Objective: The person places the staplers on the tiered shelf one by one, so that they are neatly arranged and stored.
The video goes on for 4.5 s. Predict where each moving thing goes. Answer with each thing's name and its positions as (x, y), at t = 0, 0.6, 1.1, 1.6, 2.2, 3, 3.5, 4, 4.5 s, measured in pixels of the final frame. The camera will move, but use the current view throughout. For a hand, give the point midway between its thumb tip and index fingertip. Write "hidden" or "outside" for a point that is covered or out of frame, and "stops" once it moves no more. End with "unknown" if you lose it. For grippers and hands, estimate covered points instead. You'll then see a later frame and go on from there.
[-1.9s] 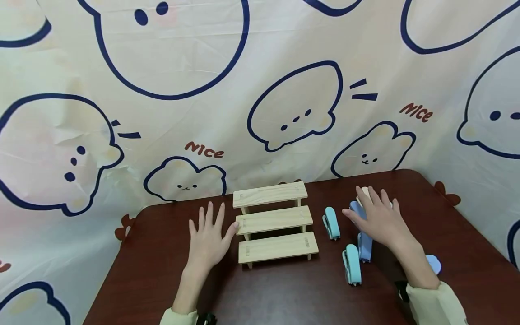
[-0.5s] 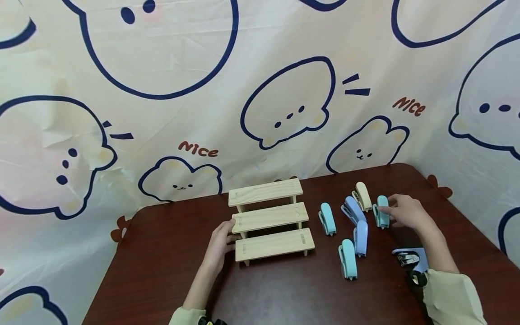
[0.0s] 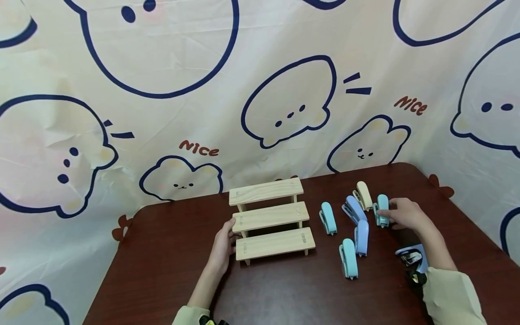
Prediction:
turquoise stapler: (382, 210) (381, 210) (382, 209) (386, 202) (386, 186) (356, 171) (342, 171) (322, 168) (309, 172)
right hand: (378, 210) (379, 210) (380, 212) (384, 205) (385, 185) (354, 168) (339, 167) (320, 166) (304, 174)

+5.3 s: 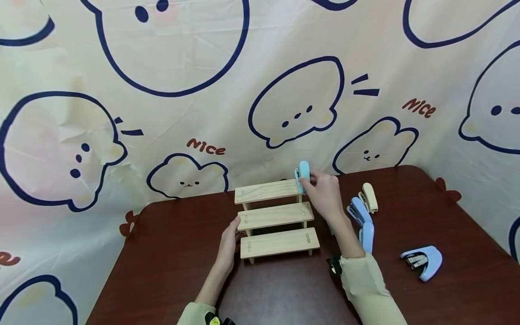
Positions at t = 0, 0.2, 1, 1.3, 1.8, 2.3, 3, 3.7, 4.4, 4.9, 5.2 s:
right hand: (296, 176) (295, 177) (292, 177) (293, 174) (293, 174) (294, 175) (309, 170) (344, 165) (367, 169) (373, 174) (373, 177)

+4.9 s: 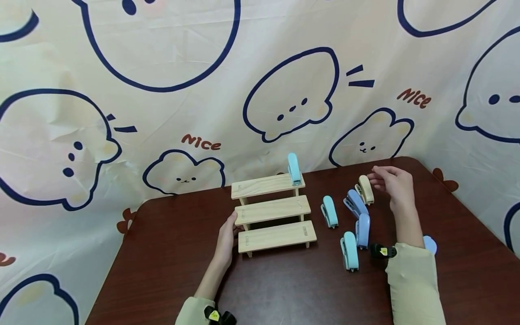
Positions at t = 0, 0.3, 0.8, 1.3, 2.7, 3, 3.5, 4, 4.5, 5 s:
cream stapler: (365, 190) (365, 190) (365, 190) (365, 190) (361, 189) (360, 190) (360, 189) (361, 188) (367, 181) (366, 172)
right hand: (369, 167) (369, 170) (368, 175) (364, 182) (359, 187) (358, 187) (356, 190) (357, 189) (363, 179) (363, 170)

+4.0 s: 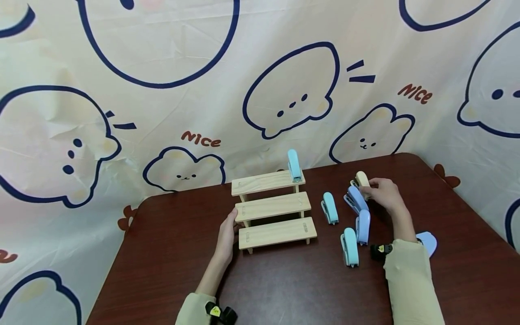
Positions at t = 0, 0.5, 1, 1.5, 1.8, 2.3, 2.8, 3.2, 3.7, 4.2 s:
cream stapler: (362, 184) (368, 178) (367, 168) (362, 163) (361, 161) (363, 160) (352, 157) (341, 153) (327, 155) (298, 157)
right hand: (358, 186) (364, 176) (363, 166) (357, 162) (357, 160) (360, 156) (348, 152) (339, 148) (327, 153) (296, 156)

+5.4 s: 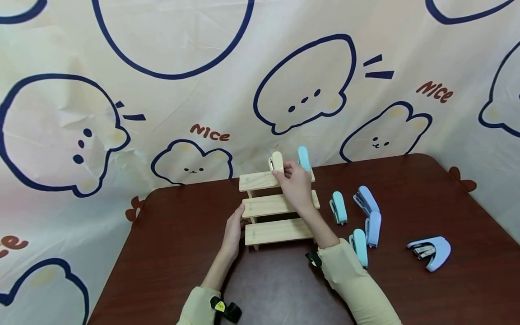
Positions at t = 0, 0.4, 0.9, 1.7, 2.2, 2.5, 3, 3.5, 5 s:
right hand: (271, 169) (269, 168) (266, 167) (267, 164) (268, 166) (284, 165) (332, 157) (360, 159) (363, 187)

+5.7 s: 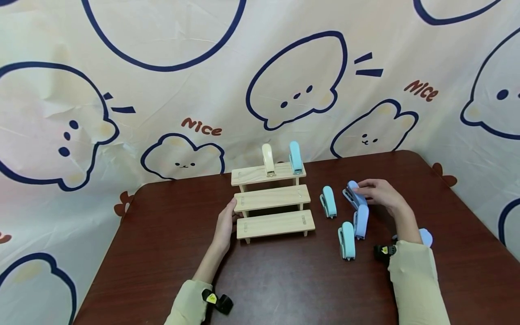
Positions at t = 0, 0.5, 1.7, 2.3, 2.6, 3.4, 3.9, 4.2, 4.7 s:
periwinkle blue stapler: (354, 193) (354, 193) (356, 192) (361, 178) (363, 171) (361, 162) (359, 156) (356, 155) (349, 153)
right hand: (349, 187) (349, 189) (351, 189) (357, 173) (358, 166) (356, 158) (358, 151) (356, 145) (351, 143)

